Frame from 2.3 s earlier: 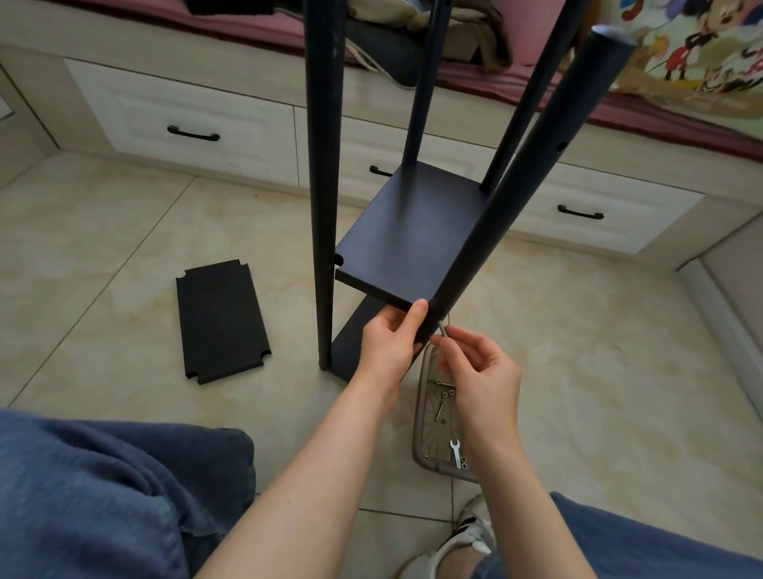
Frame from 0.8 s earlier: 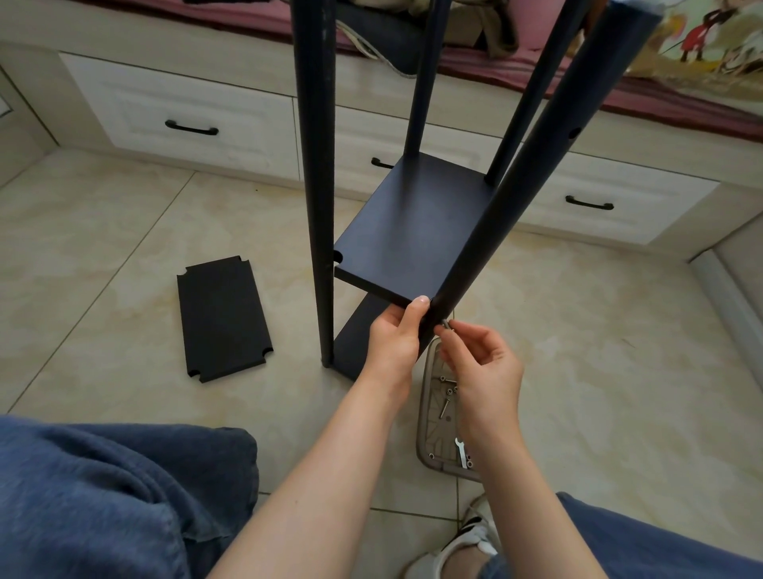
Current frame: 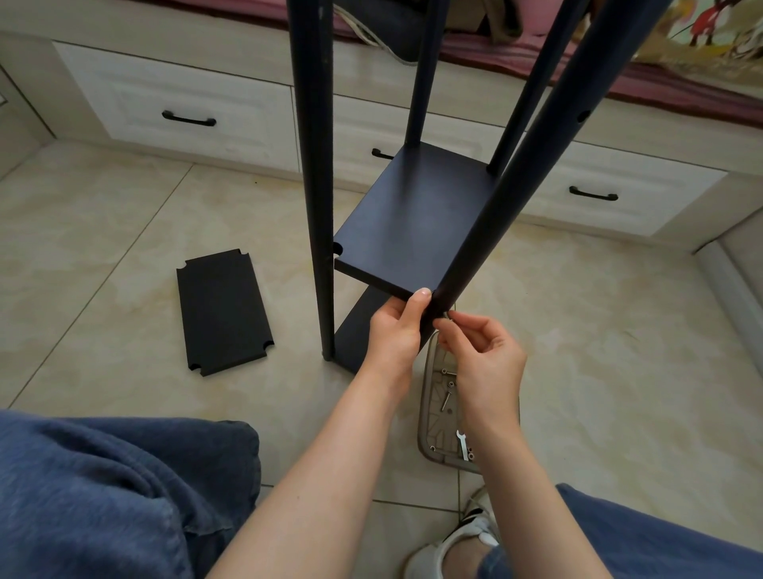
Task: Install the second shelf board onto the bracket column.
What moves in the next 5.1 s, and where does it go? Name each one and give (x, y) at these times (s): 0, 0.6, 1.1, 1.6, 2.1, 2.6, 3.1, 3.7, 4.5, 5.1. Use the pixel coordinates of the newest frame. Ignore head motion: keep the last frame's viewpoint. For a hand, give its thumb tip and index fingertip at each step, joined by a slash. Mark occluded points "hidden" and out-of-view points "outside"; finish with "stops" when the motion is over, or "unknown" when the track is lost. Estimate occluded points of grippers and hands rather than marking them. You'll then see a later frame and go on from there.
black four-post shelf rack: (415, 223) (415, 223) (416, 222) (416, 221) (416, 222) (423, 217) (424, 217) (437, 224) (457, 225) (454, 222)
left hand: (424, 290)/(437, 294) (426, 290)/(438, 292) (430, 291)/(440, 293) (428, 290)/(437, 286) (424, 298)/(379, 282) (445, 312)/(447, 272) (447, 310)/(447, 260) (445, 312)/(446, 277) (461, 311)/(467, 278) (468, 312)/(479, 262)
right hand: (444, 321)/(450, 314) (447, 319)/(449, 319) (454, 320)/(445, 320) (451, 318)/(450, 317) (444, 314)/(458, 280) (471, 281)/(444, 290) (451, 266)/(442, 275) (453, 406)/(450, 407) (438, 436)/(436, 427) (452, 388)/(453, 391)

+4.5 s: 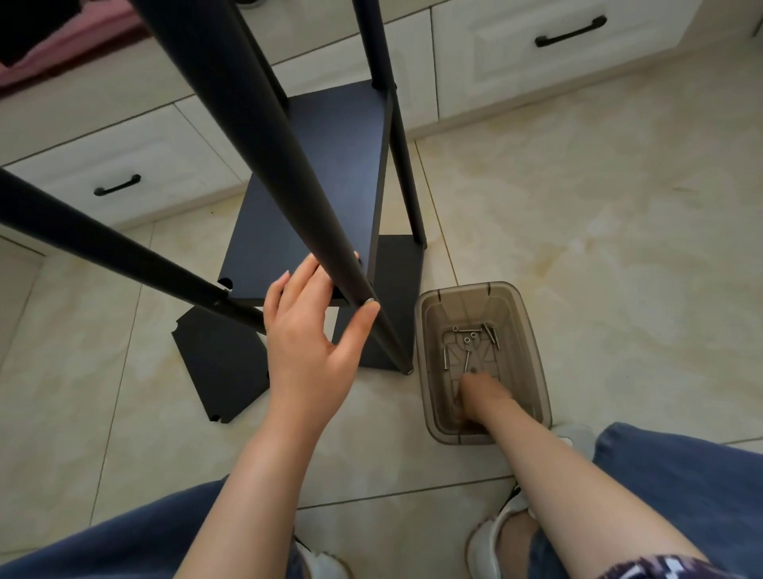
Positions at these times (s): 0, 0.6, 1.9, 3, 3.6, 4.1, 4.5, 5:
black four-post shelf rack: (312, 201) (308, 199) (135, 192) (157, 348) (176, 353) (169, 355) (176, 353) (176, 352)
small metal nut: hidden hidden hidden hidden (222, 378) (224, 376) (213, 396) hidden
left hand: (371, 300)/(358, 258) (382, 296)/(363, 232) (167, 275)/(167, 218) (190, 417)/(173, 387) (195, 431)/(205, 419) (193, 429)/(162, 440) (194, 432)/(188, 385) (197, 431)/(187, 385)
right hand: (468, 401)/(466, 391) (462, 349)/(462, 353) (229, 273)/(237, 277) (210, 365)/(211, 366) (224, 376)/(227, 377) (224, 380)/(229, 381) (212, 395)/(212, 395) (214, 407)/(207, 408)

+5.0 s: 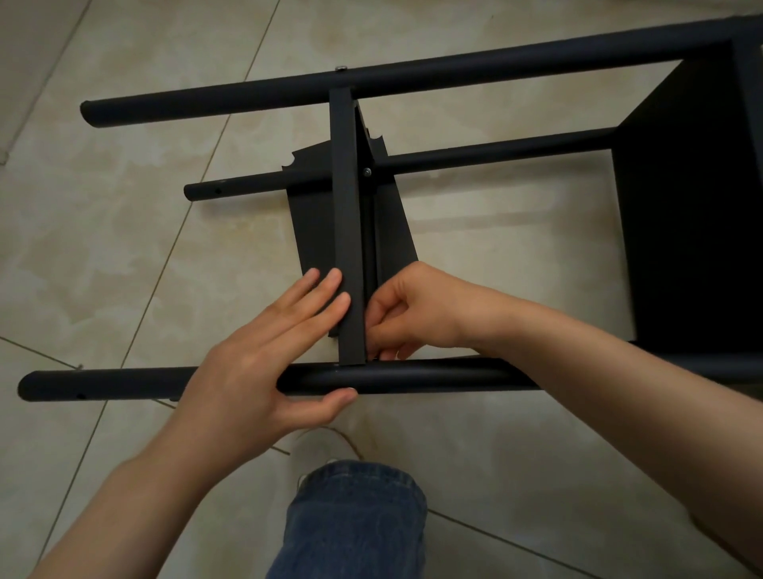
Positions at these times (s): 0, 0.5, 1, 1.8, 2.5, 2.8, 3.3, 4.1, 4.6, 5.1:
left hand: (354, 393)/(346, 294) (353, 391)/(346, 293) (355, 393)/(370, 282) stops

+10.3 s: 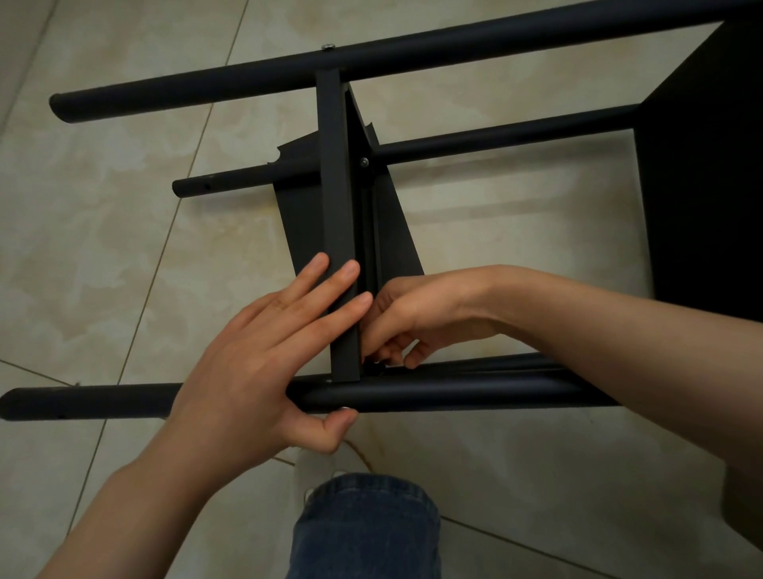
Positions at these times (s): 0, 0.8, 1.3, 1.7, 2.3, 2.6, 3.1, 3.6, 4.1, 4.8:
black four-post shelf rack: (341, 226) (340, 227) (340, 228) (337, 231) (337, 244) (338, 240) (344, 236) hidden hidden hidden
left hand: (350, 406)/(364, 286) (351, 407)/(364, 289) (351, 406)/(364, 293) (350, 409)/(350, 329) (231, 411)/(244, 386) (202, 390)/(223, 357) (137, 403)/(175, 355) unknown
right hand: (357, 362)/(372, 371) (360, 368)/(373, 375) (363, 368)/(360, 380) (367, 367)/(371, 388) (417, 399)/(374, 379) (433, 392)/(385, 379) (480, 375)/(429, 358) (503, 380)/(495, 315) unknown

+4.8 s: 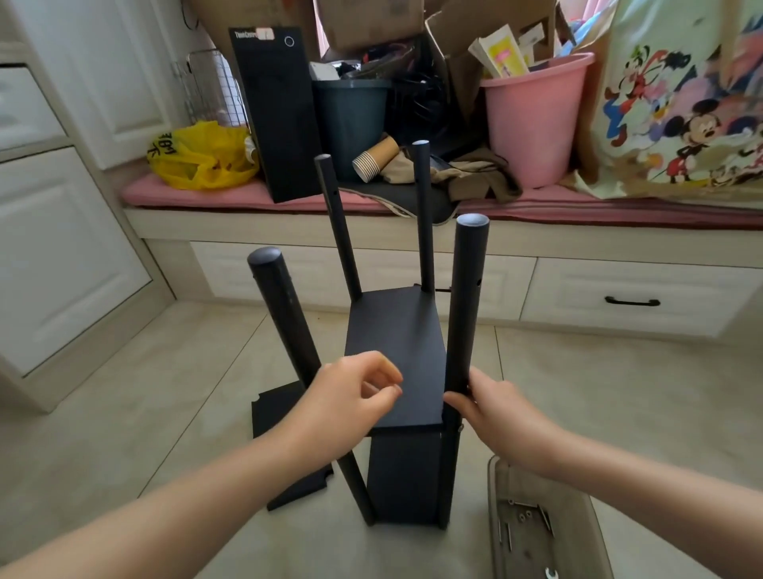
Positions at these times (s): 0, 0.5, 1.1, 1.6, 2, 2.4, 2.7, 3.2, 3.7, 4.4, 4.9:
black four-post shelf rack: (397, 358) (404, 357) (413, 354) (407, 362) (409, 354) (408, 356) (402, 362) stops
left hand: (399, 384)/(405, 382) (344, 395)/(345, 374) (409, 395)/(405, 370) (479, 438)/(470, 412) (503, 402)/(482, 389) (483, 400)/(474, 412) (440, 409)/(448, 429) (447, 411)/(454, 418) (449, 413)/(456, 415) (474, 457)/(455, 417) (472, 440)/(455, 419)
right hand: (443, 389)/(440, 383) (455, 379)/(457, 367) (496, 352)/(500, 344) (506, 346)/(505, 322) (503, 348)/(513, 318) (521, 383)/(485, 354) (490, 407)/(472, 369) (477, 410)/(462, 386) (478, 403)/(464, 373) (478, 400)/(464, 362) (476, 402)/(465, 374)

